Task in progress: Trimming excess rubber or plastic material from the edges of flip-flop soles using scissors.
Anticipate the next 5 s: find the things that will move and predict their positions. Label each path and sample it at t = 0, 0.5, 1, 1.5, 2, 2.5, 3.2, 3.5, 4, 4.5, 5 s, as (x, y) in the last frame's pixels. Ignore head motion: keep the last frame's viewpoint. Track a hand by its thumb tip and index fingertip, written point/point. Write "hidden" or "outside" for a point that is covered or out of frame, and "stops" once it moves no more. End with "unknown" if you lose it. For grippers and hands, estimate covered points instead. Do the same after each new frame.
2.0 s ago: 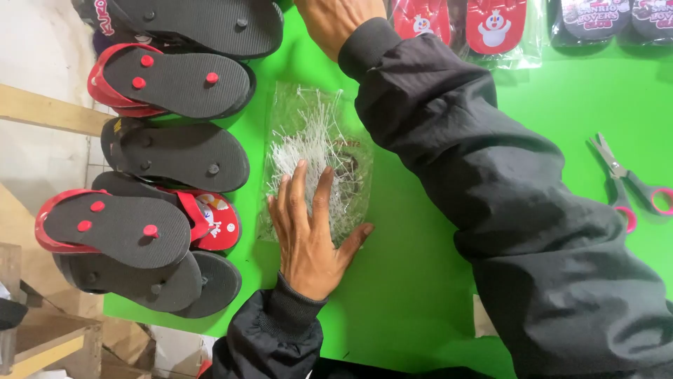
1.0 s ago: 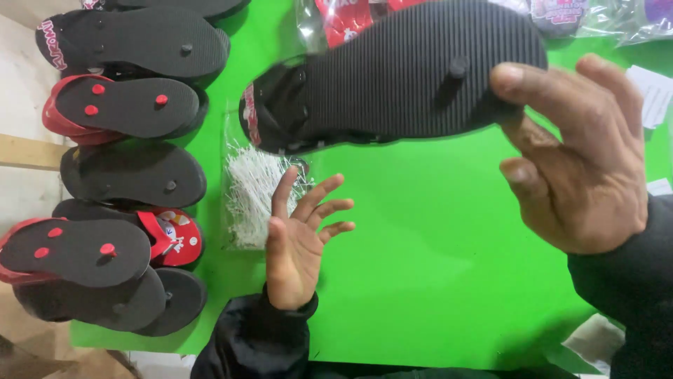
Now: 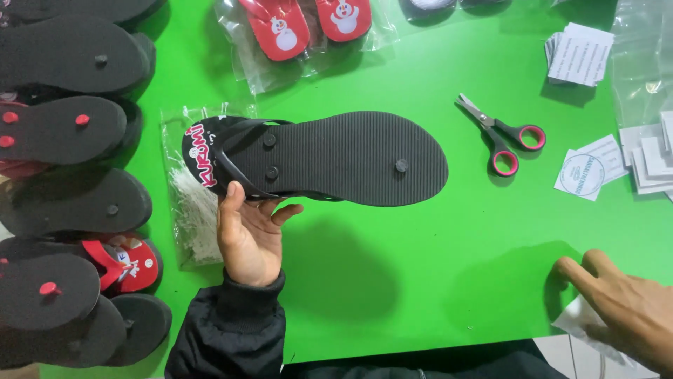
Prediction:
black Kuromi flip-flop: (263, 160) (279, 161) (298, 155) (327, 194) (341, 195) (342, 178) (328, 148) (330, 155) (328, 155) (326, 159) (324, 152)
black Kuromi flip-flop: (336, 158) (353, 189) (354, 215) (458, 316) (426, 182) (394, 132) stops
black and pink scissors: (498, 133) (498, 133) (498, 133) (498, 133) (498, 133) (498, 133) (498, 135) (500, 138) (465, 135) (451, 135) (456, 143)
crumpled white tissue: (589, 328) (617, 185) (562, 124) stops
left hand: (235, 188)/(256, 170) (261, 189)/(270, 162) (265, 169)/(300, 163) (263, 167)/(289, 163) (301, 178)/(299, 155) (397, 292)/(397, 215) (402, 252)/(401, 189) (368, 259)/(371, 186) (350, 252)/(370, 185) (357, 199)/(301, 138) (344, 173)/(296, 109)
right hand: (598, 327)/(564, 278) (614, 181)/(611, 151) (435, 273)/(393, 263) (598, 374)/(578, 331) (439, 106)/(434, 82) (510, 161)/(514, 130) (517, 169)/(521, 129) (521, 167)/(524, 139) (488, 175)/(495, 125) (470, 174)/(481, 127) (469, 181)/(482, 137)

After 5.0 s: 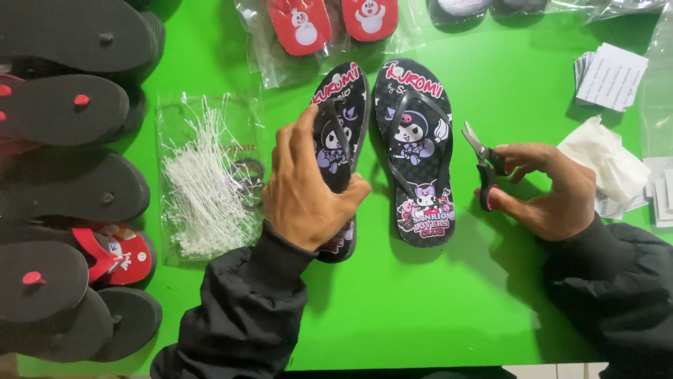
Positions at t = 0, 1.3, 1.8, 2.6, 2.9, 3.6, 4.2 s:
black Kuromi flip-flop: (339, 156) (313, 149) (308, 155) (307, 159) (319, 150) (338, 146) (345, 151)
black and pink scissors: (487, 163) (442, 224) (442, 229) (444, 225) stops
left hand: (357, 179)/(312, 108) (347, 183)/(317, 123) (353, 193)/(318, 127) (355, 192)/(312, 142) (365, 186)/(338, 164) (371, 183)/(318, 124) (372, 186)/(316, 129)
right hand: (484, 196)/(503, 153) (450, 251)/(452, 209) (453, 256)/(453, 215) (451, 251)/(458, 211) (452, 249)/(462, 205) (454, 254)/(459, 204) (454, 255)/(451, 207)

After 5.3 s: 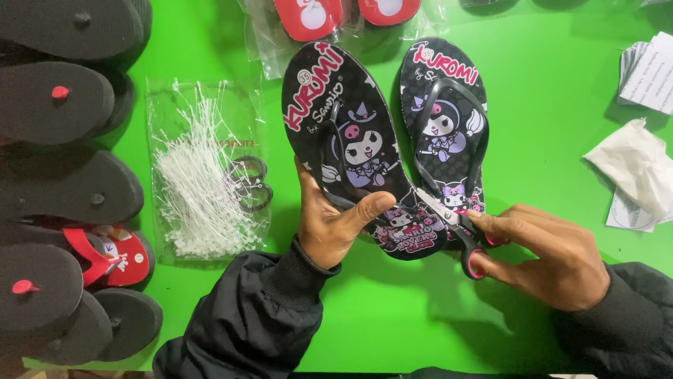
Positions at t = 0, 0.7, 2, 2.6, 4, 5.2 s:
black Kuromi flip-flop: (360, 153) (381, 158) (349, 150) (344, 142) (317, 141) (322, 148)
black and pink scissors: (460, 226) (464, 220) (459, 254) (460, 248) (457, 238) (455, 242)
left hand: (388, 194)/(332, 128) (376, 228)/(389, 135) (384, 238)/(361, 143) (388, 233)/(364, 135) (397, 221)/(359, 145) (409, 235)/(372, 154)
right hand: (470, 260)/(469, 218) (472, 252)/(477, 208) (465, 270)/(474, 233) (467, 262)/(473, 230) (461, 261)/(470, 220) (463, 266)/(471, 223)

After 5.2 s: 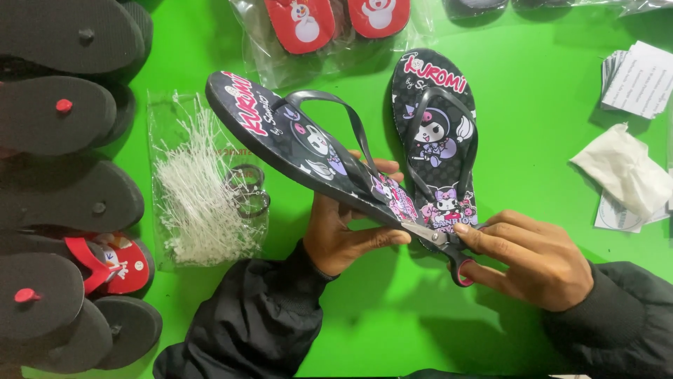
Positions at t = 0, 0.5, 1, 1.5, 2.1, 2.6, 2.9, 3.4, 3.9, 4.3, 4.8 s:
black Kuromi flip-flop: (318, 156) (324, 158) (331, 159) (341, 159) (347, 157) (344, 165) (351, 168) (351, 172) (356, 178) (364, 183) (365, 189)
black and pink scissors: (449, 245) (449, 246) (449, 247) (449, 248) (452, 246) (452, 249) (452, 251) (452, 253) (453, 255) (453, 259) (454, 263)
left hand: (402, 238)/(366, 161) (409, 244)/(374, 161) (413, 247)/(397, 177) (422, 255)/(408, 189) (408, 240)/(383, 163) (417, 246)/(415, 208) (422, 253)/(416, 196) (424, 255)/(417, 196) (428, 260)/(422, 200) (435, 268)/(428, 203) (435, 274)/(430, 210)
right hand: (457, 268)/(463, 226) (457, 269)/(461, 228) (458, 272)/(461, 228) (455, 272)/(461, 230) (458, 270)/(466, 229) (455, 274)/(464, 231) (455, 277)/(465, 232) (456, 276)/(466, 234) (457, 278)/(467, 235) (456, 285)/(468, 237) (456, 285)/(467, 239)

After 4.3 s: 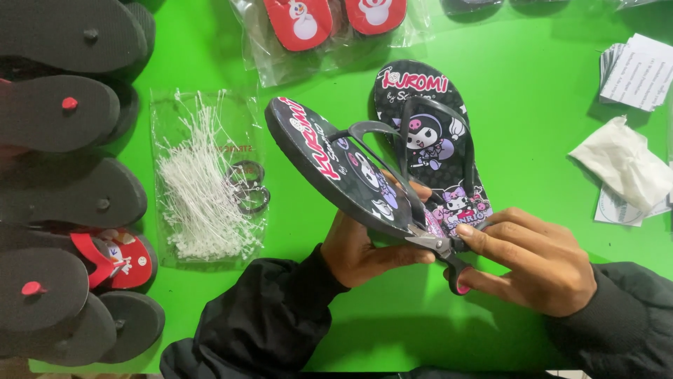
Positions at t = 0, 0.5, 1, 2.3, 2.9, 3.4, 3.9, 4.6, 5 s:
black Kuromi flip-flop: (360, 176) (361, 183) (376, 191) (381, 194) (395, 196) (395, 184) (355, 181) (371, 203) (373, 186)
black and pink scissors: (450, 253) (451, 256) (456, 264) (456, 268) (469, 271) (469, 242) (423, 230) (424, 234) (445, 239)
left hand: (430, 259)/(424, 196) (430, 265)/(426, 203) (444, 278)/(436, 222) (449, 281)/(439, 226) (450, 280)/(415, 206) (431, 260)/(382, 154) (388, 220)/(275, 107) (402, 238)/(313, 127) (421, 236)/(308, 95)
right hand: (454, 278)/(465, 230) (453, 278)/(463, 232) (453, 285)/(468, 235) (453, 298)/(472, 245) (467, 306)/(487, 246) (467, 279)/(482, 226) (434, 267)/(436, 209) (437, 271)/(435, 220) (450, 281)/(457, 223)

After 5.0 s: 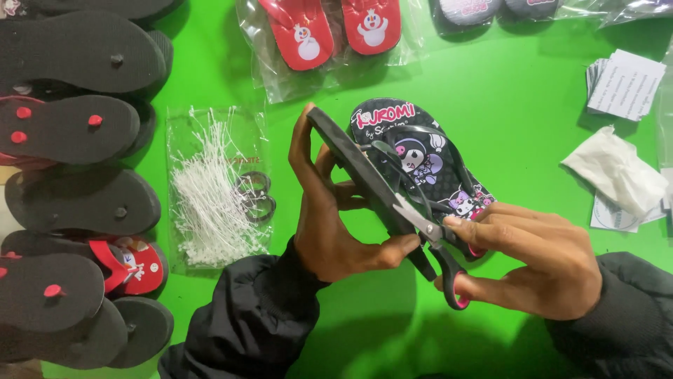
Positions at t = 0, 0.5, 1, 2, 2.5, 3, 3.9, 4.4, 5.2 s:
black Kuromi flip-flop: (370, 189) (399, 171) (403, 176) (411, 184) (413, 186) (421, 192) (413, 183) (407, 181) (417, 187)
black and pink scissors: (440, 241) (458, 225) (462, 226) (472, 228) (473, 230) (483, 235) (478, 232) (478, 234) (485, 233)
left hand: (414, 235)/(312, 109) (439, 221)/(340, 86) (443, 227)/(343, 87) (449, 243)/(360, 97) (451, 248)/(362, 100) (458, 257)/(372, 106) (452, 249)/(356, 100) (452, 245)/(352, 100) (458, 257)/(362, 108)
right hand: (445, 281)/(450, 226) (464, 274)/(473, 206) (468, 271)/(477, 212) (465, 278)/(484, 207) (470, 283)/(490, 209) (474, 299)/(499, 212) (475, 291)/(493, 213) (476, 278)/(488, 216) (488, 277)/(497, 217)

